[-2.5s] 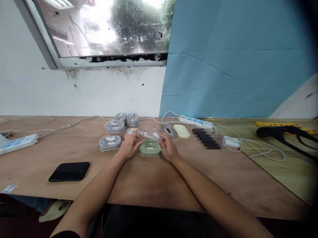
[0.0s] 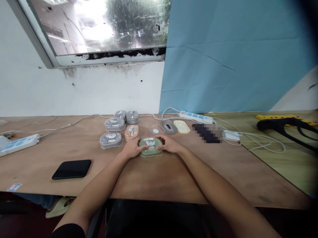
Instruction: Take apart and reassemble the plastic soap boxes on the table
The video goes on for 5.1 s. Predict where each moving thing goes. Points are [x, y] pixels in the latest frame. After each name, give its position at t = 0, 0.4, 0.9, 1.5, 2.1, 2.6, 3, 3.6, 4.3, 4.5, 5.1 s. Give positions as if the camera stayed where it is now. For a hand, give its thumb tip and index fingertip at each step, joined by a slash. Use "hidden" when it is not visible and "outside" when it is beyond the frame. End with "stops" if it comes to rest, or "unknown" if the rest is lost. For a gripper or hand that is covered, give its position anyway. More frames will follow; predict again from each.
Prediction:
green soap box body: [150, 147] [150, 143] [148, 134] [130, 127] stops
clear lid with round sticker: [150, 143] [150, 141] [148, 132] [130, 124] stops
cream soap box base: [181, 126] [181, 126] [181, 126] [181, 126] [180, 126] [181, 126] [162, 124] [153, 148] [154, 147] [154, 148] [154, 151]
gray soap box body: [168, 126] [168, 126] [168, 126] [168, 126] [168, 126] [168, 126] [168, 126] [168, 125] [172, 121] [159, 131] [156, 138]
left hand: [148, 145]/[143, 142] [147, 144]/[143, 136] [140, 133]/[136, 128] [134, 133]/[122, 126] [135, 133]/[123, 124] [148, 150]/[147, 144] [149, 148]/[144, 134] [149, 149]/[147, 139] [149, 147]/[147, 136] [146, 143]/[140, 128] [145, 141]/[143, 130]
right hand: [156, 149]/[154, 139] [155, 149]/[155, 135] [158, 135]/[161, 124] [160, 133]/[161, 129] [183, 130]/[184, 126] [181, 131]/[182, 132] [172, 128]/[173, 129] [167, 132]/[168, 130] [173, 125]/[175, 125] [165, 130]/[163, 132] [162, 131]/[160, 138]

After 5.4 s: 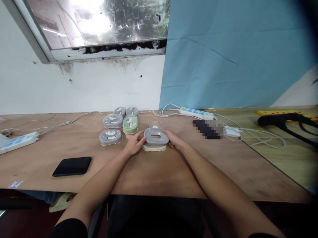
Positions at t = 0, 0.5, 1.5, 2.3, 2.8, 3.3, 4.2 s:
clear lid with round sticker: [155, 125] [155, 125] [155, 125] [150, 131] [153, 133] [153, 136] [155, 131]
left hand: [146, 137]/[145, 130] [145, 136]/[146, 132] [142, 137]/[143, 135] [141, 134]/[139, 126] [142, 134]/[141, 128] [143, 136]/[144, 134] [148, 139]/[144, 129]
right hand: [162, 129]/[162, 136] [162, 132]/[162, 139] [163, 133]/[161, 129] [161, 131]/[162, 137] [162, 131]/[164, 142] [161, 134]/[165, 145] [159, 145]/[161, 125]

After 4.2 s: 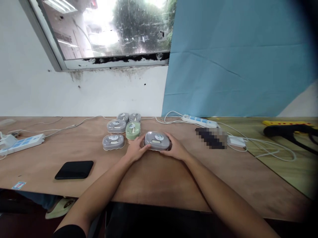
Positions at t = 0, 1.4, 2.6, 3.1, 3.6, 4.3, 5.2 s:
green soap box body: [133, 130] [133, 130] [133, 130] [133, 130] [134, 129] [159, 140] [155, 146]
clear lid with round sticker: [133, 126] [133, 126] [133, 126] [132, 127] [134, 126] [158, 137] [155, 143]
gray soap box body: [157, 141] hidden [111, 137] stops
clear lid with round sticker: [158, 138] hidden [111, 132] stops
right hand: [161, 151]/[164, 132] [162, 141]/[167, 128] [158, 144]/[158, 133] [137, 140]/[145, 124] [135, 137]/[134, 128] [159, 152]/[162, 139] [159, 153]/[157, 139]

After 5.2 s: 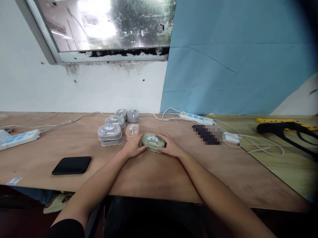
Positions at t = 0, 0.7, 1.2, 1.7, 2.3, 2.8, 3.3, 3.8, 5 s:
green soap box body: [153, 142] [154, 144] [154, 144] [154, 145] [155, 145] [155, 145] [155, 144] [155, 144] [151, 132]
clear lid with round sticker: [153, 139] [168, 129] [165, 130] [163, 127] [165, 122] [165, 123] [165, 123] [163, 121] [163, 121]
cream soap box base: hidden [154, 151] [155, 151] [155, 152] [156, 152] [156, 152] [156, 151] [156, 152] [155, 138]
right hand: [157, 149]/[155, 135] [179, 127]/[171, 129] [166, 135]/[173, 129] [163, 133]/[163, 130] [167, 129]/[168, 123] [163, 129]/[165, 126] [167, 129]/[171, 124] [161, 132]/[162, 127] [148, 143]/[163, 122]

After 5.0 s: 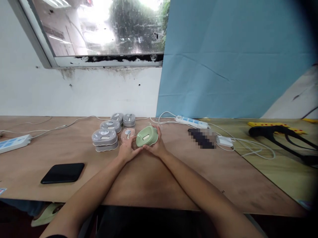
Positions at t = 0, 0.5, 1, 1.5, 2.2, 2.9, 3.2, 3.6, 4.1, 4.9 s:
green soap box body: [147, 137] [140, 143] [140, 143] [140, 144] [138, 138] [192, 126] [187, 127] [183, 126] [184, 128] [181, 128]
cream soap box base: [150, 143] [143, 143] [168, 121] [171, 129] [168, 129] stops
left hand: [142, 148]/[137, 137] [144, 156]/[139, 134] unknown
right hand: [143, 148]/[159, 126] [140, 157]/[140, 135] [169, 129]/[169, 123] [168, 135]/[167, 130] [141, 147]/[142, 145] [189, 133]/[186, 130] [186, 134]/[182, 131] [182, 130]/[180, 128] [182, 130]/[185, 133] [177, 134]/[177, 132]

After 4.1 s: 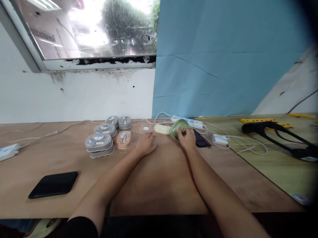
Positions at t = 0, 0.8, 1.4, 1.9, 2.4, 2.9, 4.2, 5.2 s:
green soap box body: [179, 129] [177, 129] [176, 129] [174, 130] [174, 130] [173, 127] [173, 130] [173, 130]
pink soap box body: [124, 139] [124, 139] [124, 139] [124, 139] [124, 139] [124, 139] [141, 144] [142, 148]
clear lid with round sticker: [123, 136] [123, 136] [123, 136] [123, 136] [123, 136] [123, 136] [141, 139] [141, 141]
left hand: [156, 146]/[155, 137] [162, 139]/[159, 130] [162, 142]/[158, 135] [158, 139]/[153, 132] [161, 142]/[154, 135] [161, 141]/[155, 134] [145, 154]/[139, 138] [142, 147]/[133, 132]
right hand: [178, 131]/[181, 133] [173, 135]/[173, 133] [176, 135]/[173, 133] [173, 137]/[171, 137] [164, 137]/[169, 136] [171, 133]/[170, 132] [146, 150]/[143, 140] [150, 144]/[147, 138]

